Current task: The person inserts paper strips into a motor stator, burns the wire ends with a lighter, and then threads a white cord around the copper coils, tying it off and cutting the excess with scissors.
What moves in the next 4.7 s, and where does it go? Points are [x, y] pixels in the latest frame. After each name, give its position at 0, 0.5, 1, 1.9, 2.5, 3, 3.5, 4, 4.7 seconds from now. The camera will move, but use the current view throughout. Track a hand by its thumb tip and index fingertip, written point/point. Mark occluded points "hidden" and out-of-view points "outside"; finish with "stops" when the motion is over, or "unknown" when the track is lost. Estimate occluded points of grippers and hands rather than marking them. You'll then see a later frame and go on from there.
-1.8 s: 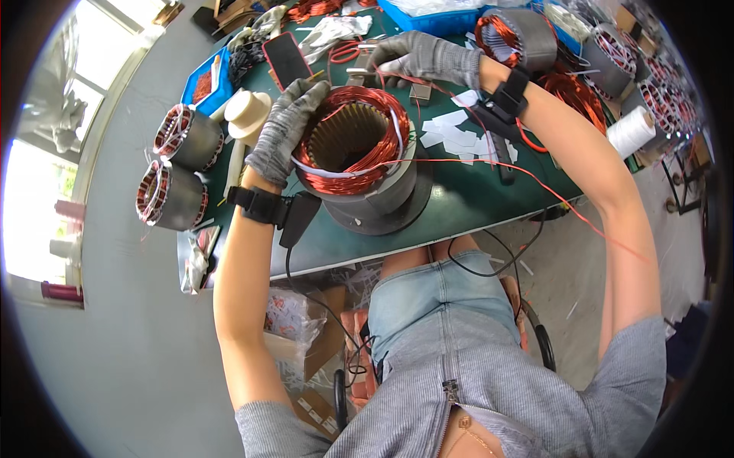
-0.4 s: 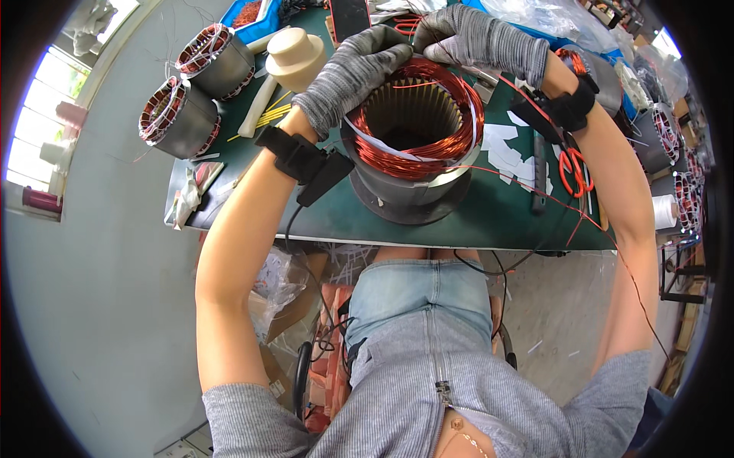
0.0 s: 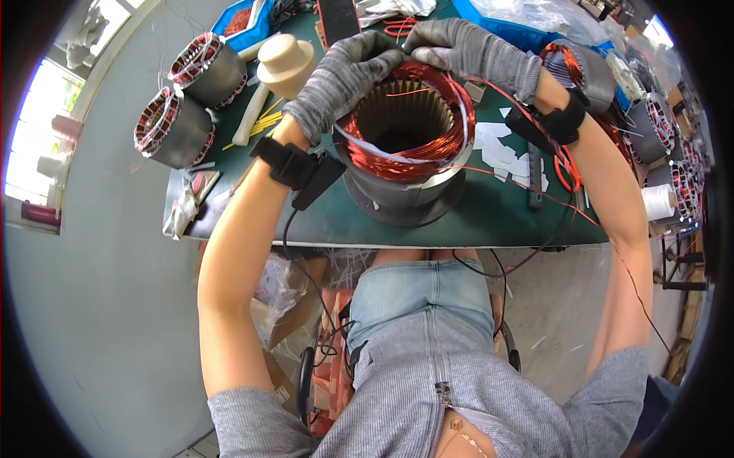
motor stator with copper coils: [405, 134] [400, 137] [413, 149] [429, 138] [399, 144] [393, 144] [397, 144] [406, 142] [411, 137]
white insulating paper strip: hidden hidden hidden [494, 134] [490, 133] [444, 54] [466, 123] [460, 93] [424, 53]
left hand: [398, 59]/[398, 56] [375, 59]/[381, 48] [422, 90]/[422, 80] [432, 285]/[456, 223] [359, 76]/[370, 60] [408, 73]/[416, 75] [395, 81]/[413, 83] [401, 73]/[415, 67] [402, 69]/[421, 63]
right hand: [411, 56]/[403, 51] [395, 49]/[394, 39] [490, 125]/[481, 127] [499, 130]/[494, 129] [495, 128]/[489, 126] [450, 49]/[436, 38] [483, 117]/[464, 119] [469, 87]/[462, 85] [444, 72]/[438, 70]

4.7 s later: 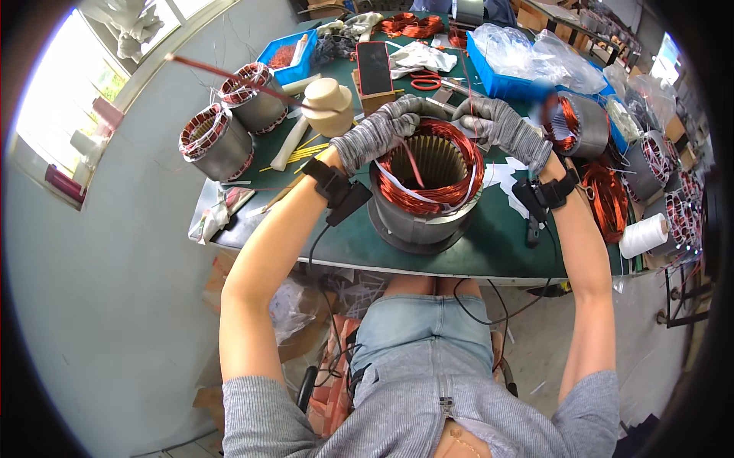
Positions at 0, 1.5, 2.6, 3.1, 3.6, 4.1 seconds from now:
left hand: [425, 120]/[440, 116] [414, 114]/[427, 117] [408, 116]/[420, 118] [412, 113]/[426, 119] [411, 117]/[414, 114] [422, 115]/[425, 119]
right hand: [458, 124]/[453, 122] [446, 117]/[446, 114] [436, 112]/[432, 107] [433, 114]/[431, 108] [429, 119]/[426, 115] [444, 124]/[439, 119]

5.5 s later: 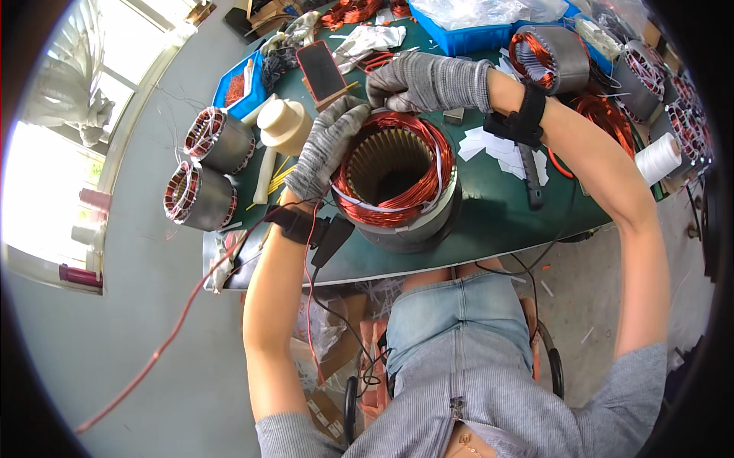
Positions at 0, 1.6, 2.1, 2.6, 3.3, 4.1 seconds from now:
white insulating paper strip: hidden hidden [468, 148] [494, 224] [411, 258] [410, 235]
left hand: [364, 108]/[373, 109] [259, 122]/[265, 89] [423, 288]/[421, 272] [463, 270]/[471, 249] [396, 263]/[395, 256] [390, 245]/[387, 241]
right hand: [388, 103]/[378, 100] [447, 20]/[429, 26] [490, 176]/[468, 157] [500, 257]/[497, 237] [470, 188]/[448, 161] [458, 173]/[455, 133]

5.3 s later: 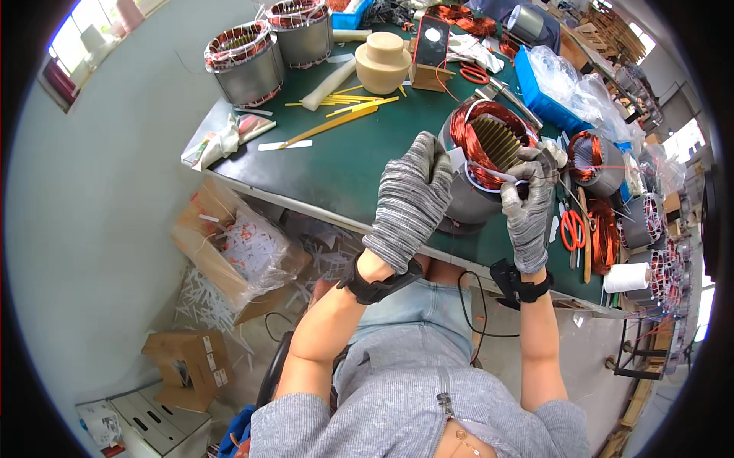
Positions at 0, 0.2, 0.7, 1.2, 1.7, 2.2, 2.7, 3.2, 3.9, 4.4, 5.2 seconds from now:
motor stator with copper coils: [482, 158] [487, 157] [476, 161] [470, 160] [474, 163] [470, 161] [477, 160] [505, 162] [511, 164] [514, 164] [526, 162]
white insulating paper strip: [455, 158] [453, 153] hidden hidden hidden hidden [441, 96] [459, 96] [458, 96] [464, 99] hidden
left hand: [445, 158]/[444, 159] [445, 153]/[441, 152] [414, 104]/[415, 101] [430, 98]/[438, 85] [431, 97]/[431, 89] [433, 99]/[437, 82] [428, 99]/[431, 85] [440, 94]/[439, 93] [439, 95]/[442, 90] [446, 95]/[451, 90] [418, 119]/[442, 96]
right hand: [505, 185]/[511, 178] [494, 183]/[502, 177] [524, 130]/[513, 113] [470, 102]/[462, 89] [472, 103]/[463, 90] [466, 102]/[453, 83] [465, 95]/[450, 73] [486, 92]/[472, 86] [479, 100]/[465, 92] [481, 102]/[468, 94] [488, 84]/[475, 70]

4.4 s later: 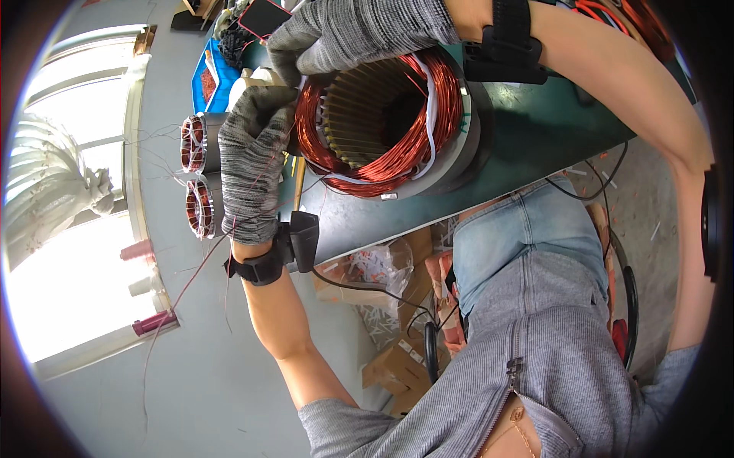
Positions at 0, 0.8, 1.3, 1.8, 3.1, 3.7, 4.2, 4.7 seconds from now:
motor stator with copper coils: [384, 126] [371, 134] [371, 134] [371, 137] [369, 141] [364, 105] [363, 92] [365, 94]
left hand: [285, 111]/[287, 94] [292, 171]/[276, 134] [148, 160]/[148, 114] [308, 76]/[314, 63] [310, 132]/[303, 106] [455, 110]/[418, 94] [470, 90]/[435, 77] [447, 113]/[423, 99]
right hand: [308, 70]/[298, 76] [293, 42]/[268, 54] unknown

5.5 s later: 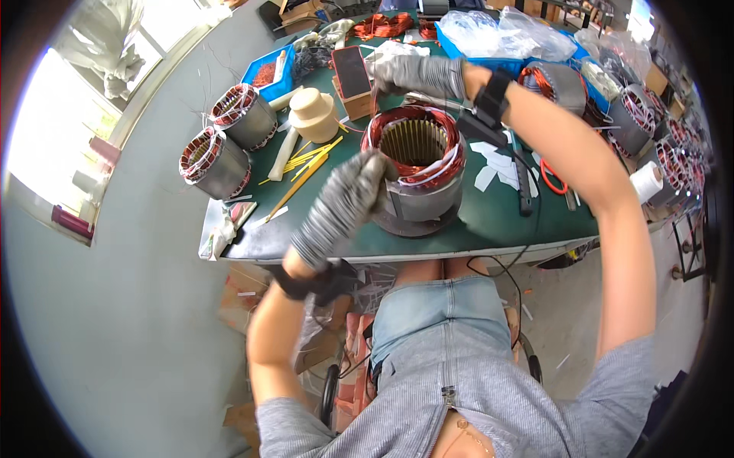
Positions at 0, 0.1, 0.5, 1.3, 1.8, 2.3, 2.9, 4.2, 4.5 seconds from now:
left hand: [380, 171]/[385, 177] [359, 136]/[373, 156] [260, 156]/[273, 133] [377, 201]/[358, 174] [398, 198]/[412, 163] [412, 196]/[419, 161] [184, 179]/[190, 144] [339, 244]/[321, 233] [347, 247]/[332, 236]
right hand: [367, 83]/[371, 93] [366, 49]/[369, 65] [531, 132]/[520, 110] [480, 196]/[469, 176] [474, 120]/[438, 122] [458, 106]/[451, 116] [607, 83]/[594, 90] [504, 65]/[510, 64] [500, 58]/[500, 57]

